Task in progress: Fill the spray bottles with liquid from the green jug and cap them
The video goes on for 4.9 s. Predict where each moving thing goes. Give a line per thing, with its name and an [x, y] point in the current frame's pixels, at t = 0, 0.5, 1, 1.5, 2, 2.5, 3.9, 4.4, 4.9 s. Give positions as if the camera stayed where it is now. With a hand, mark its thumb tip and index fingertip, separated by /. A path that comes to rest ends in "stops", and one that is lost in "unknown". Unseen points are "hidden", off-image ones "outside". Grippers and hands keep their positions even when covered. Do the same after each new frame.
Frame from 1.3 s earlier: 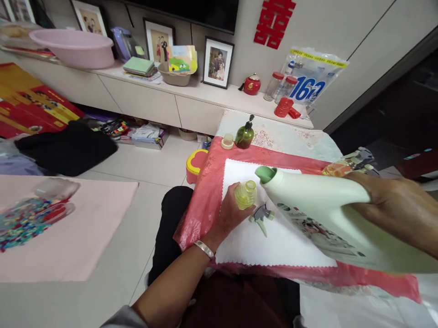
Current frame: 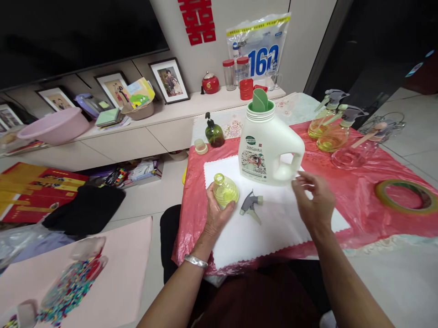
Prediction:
yellow translucent spray bottle: [225, 191] [225, 190] [227, 192] [227, 192] [227, 193] [227, 196] [227, 202] stops
grey and green trigger spray head: [250, 204] [249, 204] [338, 142] [248, 140] [225, 171] [225, 175] [224, 178] stops
left hand: [232, 201]/[217, 184] [233, 201]/[218, 183] [233, 202]/[217, 183] [234, 202]/[218, 183] [234, 201]/[219, 183] [235, 202]/[220, 181] [222, 182]/[222, 177] [221, 183]/[220, 176] unknown
right hand: [293, 180]/[297, 172] [262, 205]/[259, 206] [291, 157]/[295, 146] [231, 153]/[235, 144] [221, 178]/[218, 175] [223, 181]/[217, 174] [227, 184]/[220, 174] [227, 181]/[222, 176] [227, 185]/[226, 178]

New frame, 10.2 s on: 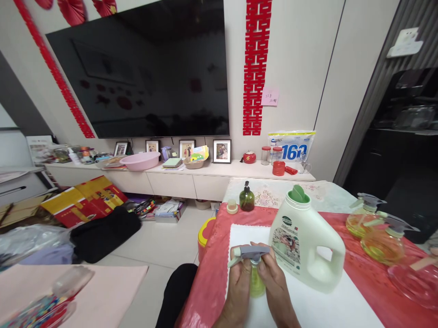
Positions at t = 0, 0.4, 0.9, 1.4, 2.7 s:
yellow translucent spray bottle: [256, 282] [255, 282] [256, 283] [254, 283] [435, 326]
grey and green trigger spray head: [250, 252] [249, 251] [251, 249] [250, 248] outside
left hand: [249, 258]/[251, 253] [245, 261]/[240, 250] [248, 256]/[247, 249] [247, 255]/[245, 250] [249, 283]/[242, 265]
right hand: [258, 262]/[251, 251] [254, 264]/[252, 253] [256, 263]/[250, 251] [254, 261]/[251, 251] outside

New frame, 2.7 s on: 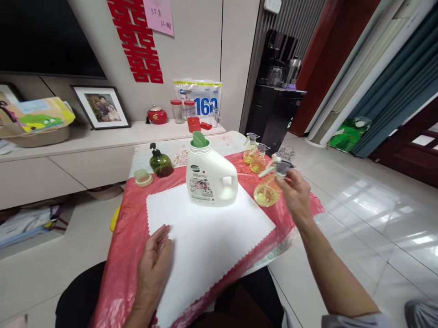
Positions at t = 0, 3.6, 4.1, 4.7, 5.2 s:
yellow translucent spray bottle: [267, 192] [274, 187] stops
dark green pump bottle: [161, 163] [178, 239] stops
left hand: [171, 238]/[164, 228] [176, 239]/[176, 224] unknown

